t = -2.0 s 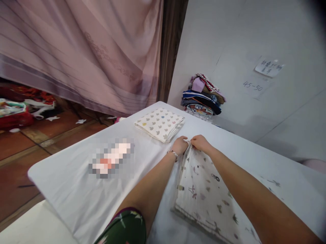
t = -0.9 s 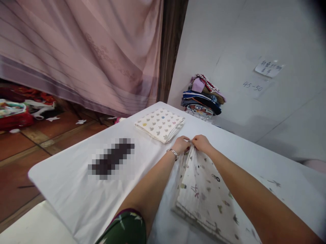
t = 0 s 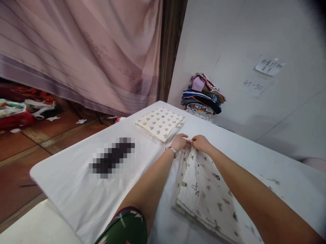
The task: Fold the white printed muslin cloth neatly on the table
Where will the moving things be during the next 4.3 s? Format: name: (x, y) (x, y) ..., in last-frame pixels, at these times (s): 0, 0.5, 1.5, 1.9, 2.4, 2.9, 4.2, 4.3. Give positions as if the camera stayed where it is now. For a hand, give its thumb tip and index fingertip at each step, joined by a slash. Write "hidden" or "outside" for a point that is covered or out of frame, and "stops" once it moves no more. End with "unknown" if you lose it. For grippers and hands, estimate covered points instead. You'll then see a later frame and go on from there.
white muslin cloth with small colorful prints: (220, 190) (220, 190) (221, 191) (221, 190) (221, 189) (220, 189) (227, 185) (227, 185)
right hand: (192, 144)/(191, 145) (193, 143)/(191, 138) (193, 144)/(190, 139) (193, 144)/(190, 139) (192, 144)/(189, 140) (192, 144)/(189, 138) (189, 152)/(188, 144) (189, 152)/(188, 144)

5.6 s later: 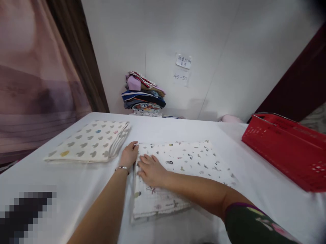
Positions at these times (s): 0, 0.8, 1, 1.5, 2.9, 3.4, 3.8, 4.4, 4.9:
left hand: (137, 146)/(138, 142) (156, 154)/(152, 145) (156, 154)/(152, 145) (156, 154)/(151, 146) (156, 154)/(151, 146) (156, 154)/(151, 146) (156, 153)/(151, 145) (157, 159)/(154, 149) (163, 193)/(160, 176)
right hand: (139, 173)/(137, 165) (208, 142)/(208, 144) (206, 142)/(207, 143) unknown

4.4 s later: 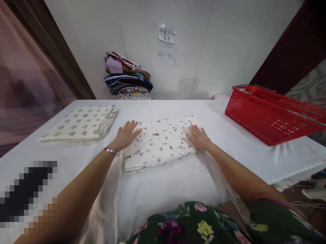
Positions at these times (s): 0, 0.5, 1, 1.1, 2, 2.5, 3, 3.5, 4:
white muslin cloth with small colorful prints: (164, 140) (165, 139) (171, 139) stops
left hand: (141, 131)/(139, 124) (147, 155)/(145, 144) (139, 156)/(138, 148) (134, 158)/(133, 150) (138, 172)/(140, 165) (136, 171)/(139, 166) (135, 169)/(138, 165) (136, 170)/(138, 169) (135, 170)/(136, 172)
right hand: (188, 135)/(189, 127) (190, 138)/(190, 131) (186, 146)/(184, 137) (182, 151)/(178, 141) (166, 163)/(162, 162) (165, 162)/(162, 162) (165, 160)/(161, 161) (166, 160)/(161, 162) (167, 159)/(164, 163)

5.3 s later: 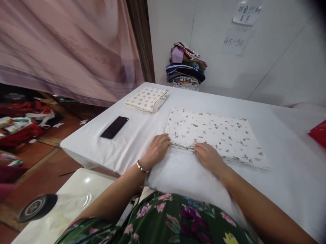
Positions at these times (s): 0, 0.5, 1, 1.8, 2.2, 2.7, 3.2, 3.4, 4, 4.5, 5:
left hand: (170, 145)/(173, 145) (169, 146)/(172, 146) (174, 147)/(176, 147) (171, 144)/(173, 145) (171, 144)/(173, 145) (171, 143)/(173, 145) (173, 148)/(175, 145) (177, 150)/(179, 148) (188, 151)/(190, 149) (185, 149)/(187, 150) (185, 149)/(186, 150)
right hand: (197, 151)/(193, 151) (198, 151)/(194, 149) (197, 149)/(193, 148) (197, 151)/(193, 147) (200, 149)/(196, 148) (198, 152)/(196, 152) (198, 154)/(196, 156) (198, 153)/(196, 155) (199, 154)/(195, 155) (196, 155)/(194, 157) (196, 156)/(193, 158)

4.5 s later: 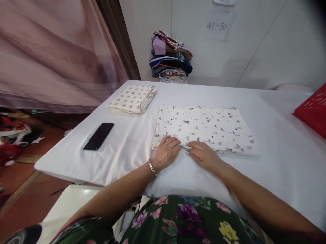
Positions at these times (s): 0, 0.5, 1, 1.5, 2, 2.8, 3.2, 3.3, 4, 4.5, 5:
white muslin cloth with small colorful prints: (202, 127) (201, 128) (201, 128) (198, 124) (195, 126) (187, 126) (190, 126) (189, 125) (189, 124) (193, 126) (193, 127)
left hand: (178, 148)/(181, 150) (178, 149)/(179, 150) (175, 150)/(178, 150) (170, 144)/(170, 136) (170, 145)/(169, 135) (167, 142)/(169, 134) (168, 142)/(169, 133) stops
right hand: (190, 153)/(189, 156) (190, 154)/(188, 157) (190, 153)/(182, 152) (182, 137)/(178, 137) (159, 113)/(163, 107) (161, 112)/(165, 104) (168, 115)/(173, 107) (177, 114)/(181, 106) (210, 112)/(215, 107) (250, 122)/(251, 119) (258, 145)/(262, 153)

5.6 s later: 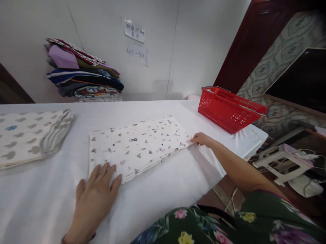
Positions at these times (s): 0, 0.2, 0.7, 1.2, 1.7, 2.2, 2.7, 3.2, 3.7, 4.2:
white muslin cloth with small colorful prints: (142, 146) (142, 145) (142, 146) (144, 146) (145, 146) (145, 146) (149, 147) (150, 145) stops
left hand: (117, 177)/(115, 167) (117, 177)/(115, 167) (117, 179)/(114, 168) (117, 179)/(113, 169) (121, 186)/(113, 169) (116, 185)/(111, 170) (164, 134)/(164, 129) (177, 124)/(173, 119) (178, 122)/(174, 118) (158, 127)/(152, 122)

